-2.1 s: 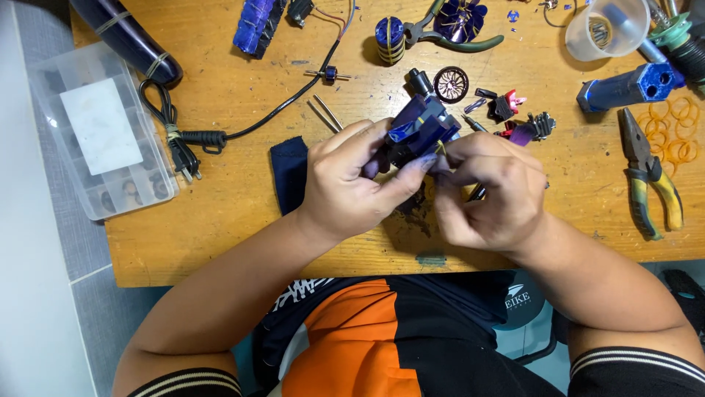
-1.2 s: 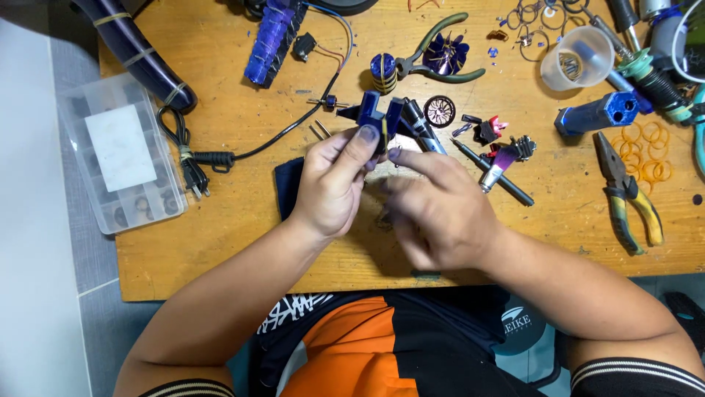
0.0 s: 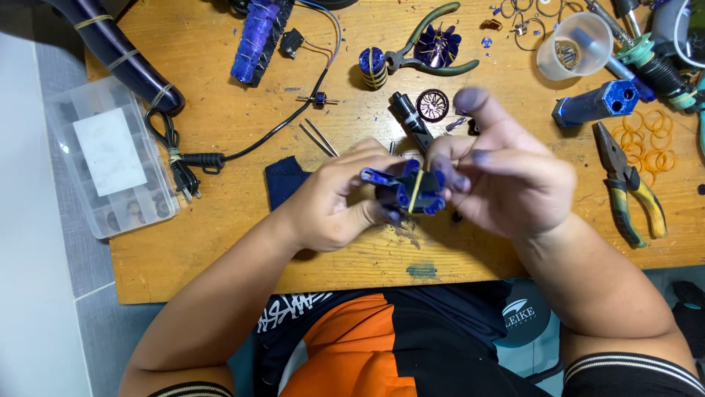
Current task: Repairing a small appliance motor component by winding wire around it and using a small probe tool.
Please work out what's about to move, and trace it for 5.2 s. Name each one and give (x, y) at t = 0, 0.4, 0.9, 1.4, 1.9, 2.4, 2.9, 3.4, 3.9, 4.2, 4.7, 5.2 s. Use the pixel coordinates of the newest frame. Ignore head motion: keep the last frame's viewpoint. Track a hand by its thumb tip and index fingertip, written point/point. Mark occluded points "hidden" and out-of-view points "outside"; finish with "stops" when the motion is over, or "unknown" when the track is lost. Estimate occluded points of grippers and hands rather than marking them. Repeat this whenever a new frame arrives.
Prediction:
blue finned motor component: (409, 190) (399, 163) (395, 152) (388, 143) (390, 152) (395, 171) (399, 157) (406, 163) (385, 169) (373, 159) (363, 146) (372, 159)
yellow rubber band: (415, 190) (403, 165) (394, 165) (384, 151) (383, 165) (400, 178) (404, 163) (412, 174) (385, 174) (373, 166) (363, 152) (376, 166)
yellow rubber band: hidden hidden hidden hidden hidden hidden hidden hidden (422, 135) (412, 155) (399, 164) (417, 160)
left hand: (396, 207)/(414, 177) (388, 189)/(398, 144) (385, 175)/(402, 156) (376, 167)/(398, 156) (383, 176)/(401, 141) (393, 203)/(399, 154) (398, 187)/(399, 144) (404, 194)/(401, 158) (362, 174)/(386, 145) (354, 168)/(395, 140) (344, 158)/(378, 122) (346, 168)/(383, 111)
right hand: (481, 162)/(458, 107) (507, 179)/(497, 41) (445, 169)/(456, 126) (426, 173)/(458, 147) (439, 173)/(444, 132) (669, 143)/(670, 137) (647, 140)/(654, 137) (608, 143)/(636, 148) (433, 146)/(443, 139) (418, 155)/(428, 159) (412, 183)/(416, 180) (464, 153)/(439, 154)

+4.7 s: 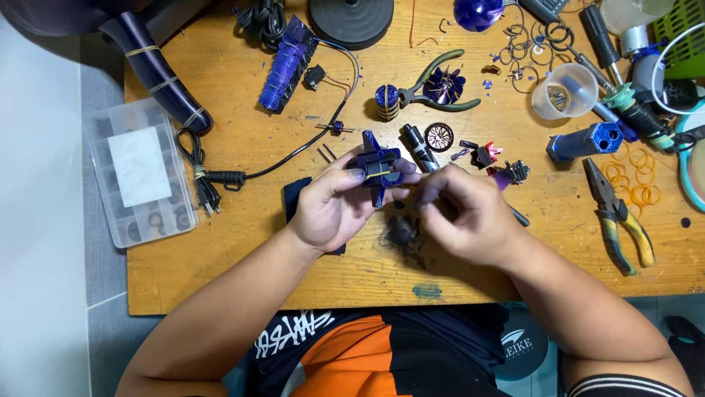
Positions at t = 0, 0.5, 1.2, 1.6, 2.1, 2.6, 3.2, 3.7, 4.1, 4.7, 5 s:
blue finned motor component: (378, 169) (386, 181) (408, 194) (412, 200) (415, 201) (416, 190) (395, 173) (378, 157) (397, 168) (389, 158) (386, 156)
yellow rubber band: (378, 174) (389, 187) (406, 199) (409, 205) (411, 208) (413, 193) (393, 183) (389, 170) (393, 178) (388, 169) (384, 166)
yellow rubber band: (410, 186) (428, 183) (428, 188) (422, 197) (416, 202) (415, 186) (405, 202) (390, 192) (400, 213) (403, 220) (398, 226)
left hand: (361, 178)/(392, 148) (363, 187)/(397, 138) (394, 191)/(421, 148) (393, 197)/(412, 153) (415, 224)/(421, 158) (415, 211)/(419, 164) (394, 199)/(399, 150) (372, 171)/(381, 129) (398, 194)/(404, 146) (391, 184)/(391, 133) (388, 181)/(389, 131)
right hand: (422, 205)/(426, 201) (470, 179)/(449, 178) (414, 227)/(449, 160) (413, 229)/(432, 161) (415, 231)/(426, 164) (423, 214)/(443, 161) (423, 205)/(421, 199) (411, 214)/(409, 212) (407, 230)/(406, 228) (410, 235)/(420, 245) (410, 240)/(418, 249)

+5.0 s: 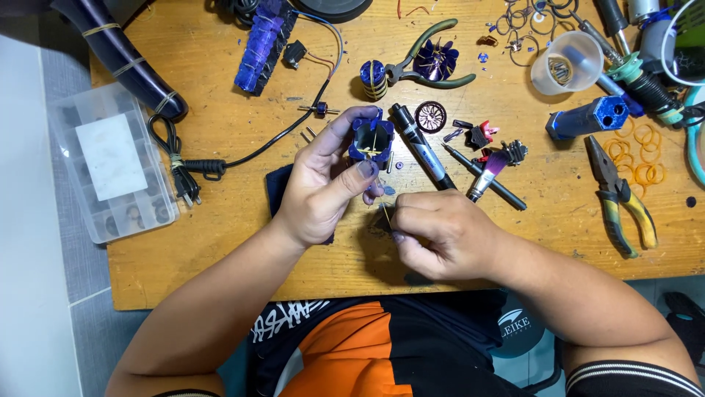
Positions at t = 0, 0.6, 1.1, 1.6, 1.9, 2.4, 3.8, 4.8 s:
blue finned motor component: (371, 140) (392, 164) (387, 161) (409, 188) (405, 185) (369, 147) (378, 136) (388, 147)
yellow rubber band: (370, 151) (392, 171) (380, 167) (400, 197) (396, 184) (362, 148) hidden hidden
yellow rubber band: (387, 215) (418, 186) (458, 149) (414, 177) (406, 181) (391, 177) (381, 203) (382, 206)
left hand: (374, 167)/(374, 112) (404, 190)/(404, 138) (376, 186)/(392, 143) (384, 187)/(393, 143) (380, 183)/(407, 155) (369, 172)/(376, 131) (381, 152)/(386, 138) (376, 151)/(386, 166)
right hand: (399, 230)/(407, 239) (435, 205)/(419, 207) (468, 150)/(448, 145) (406, 211)/(412, 151) (407, 207)/(411, 159) (417, 183)/(411, 179) (413, 216)/(411, 231) (424, 194)/(423, 205)

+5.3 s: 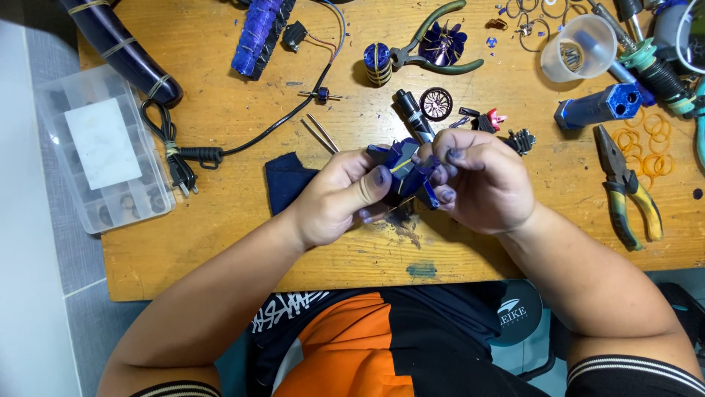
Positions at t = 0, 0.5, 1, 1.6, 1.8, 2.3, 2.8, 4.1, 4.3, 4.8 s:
blue finned motor component: (403, 171) (420, 196) (404, 164) (401, 150) (403, 146) (427, 171) (438, 189) (429, 170) (434, 162) (420, 169)
yellow rubber band: (403, 179) (425, 198) (430, 163) (422, 174) (419, 167) (431, 169) (436, 184) (431, 167) (436, 159) (424, 165)
left hand: (388, 163)/(405, 183) (414, 208)/(426, 185) (411, 189)/(408, 152) (407, 172)/(395, 132) (407, 172)/(392, 129) (405, 204)/(416, 148) (394, 169)/(395, 170) (418, 205)/(394, 164) (422, 218)/(391, 164) (423, 216)/(398, 178)
right hand: (454, 160)/(456, 171) (472, 150)/(469, 163) (447, 172)/(433, 169) (437, 181)/(425, 176) (428, 175)/(429, 178) (448, 176)/(435, 135) (461, 197)/(450, 152) (448, 174)/(442, 132) (452, 169)/(448, 127) (436, 177)/(429, 135)

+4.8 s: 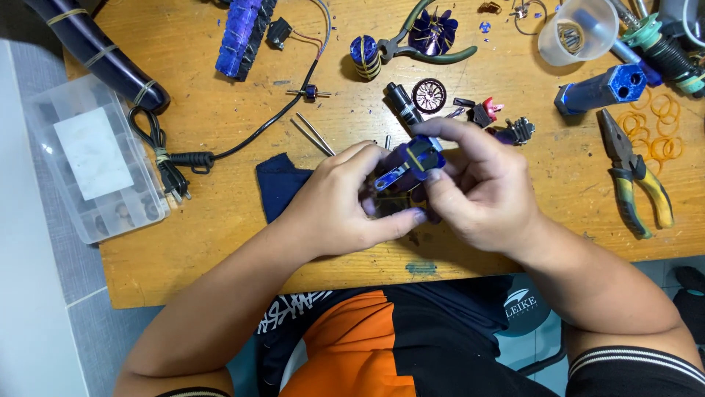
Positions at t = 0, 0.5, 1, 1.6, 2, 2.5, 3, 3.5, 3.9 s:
blue finned motor component: (412, 165) (380, 143) (371, 152) (387, 200) (399, 191) (399, 168) (391, 149) (362, 118) (390, 131)
yellow rubber band: (415, 161) (389, 147) (372, 161) (383, 206) (411, 204) (423, 159) (413, 160) (375, 141) (398, 150)
left hand: (416, 214)/(389, 175) (396, 173)/(399, 169) (362, 168)/(398, 193) (364, 217)/(410, 221) (398, 221)/(378, 226) (404, 197)/(363, 195) (402, 173)/(368, 185) (361, 128)/(389, 145) (377, 150)/(414, 160)
right hand: (429, 172)/(420, 130) (421, 180)/(436, 145) (415, 170)/(419, 149) (422, 178)/(447, 143) (456, 181)/(474, 148) (438, 181)/(479, 169) (419, 178)/(436, 189) (392, 170)/(385, 170) (401, 172)/(397, 169)

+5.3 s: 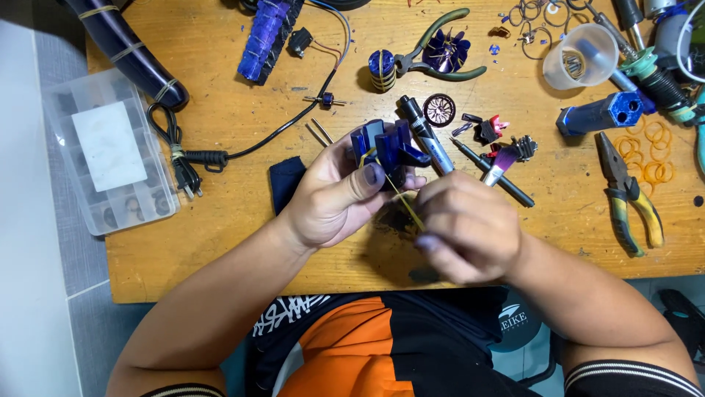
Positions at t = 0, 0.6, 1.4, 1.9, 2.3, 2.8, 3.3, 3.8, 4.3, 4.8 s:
blue finned motor component: (386, 149) (417, 206) (402, 200) (403, 184) (404, 173) (396, 155) (388, 142) (388, 157) (382, 147) (386, 155)
yellow rubber band: (409, 208) (420, 210) (429, 186) (436, 180) (422, 177) (415, 169) (398, 150) (397, 166) (401, 182) (407, 189)
left hand: (384, 173)/(401, 135) (415, 237)/(435, 191) (404, 227)/(413, 188) (412, 209)/(415, 171) (416, 194)/(412, 156) (414, 184)/(408, 146) (402, 166)/(393, 122) (405, 181)/(402, 142) (404, 162)/(402, 139) (394, 161)/(403, 147)
right hand: (424, 240)/(419, 234) (443, 179)/(455, 196) (472, 203)/(432, 186) (433, 197)/(432, 187) (433, 184)/(429, 177) (437, 195)/(439, 199) (423, 193)/(426, 192) (423, 198)/(416, 199) (416, 208)/(421, 208) (423, 223)/(424, 218)

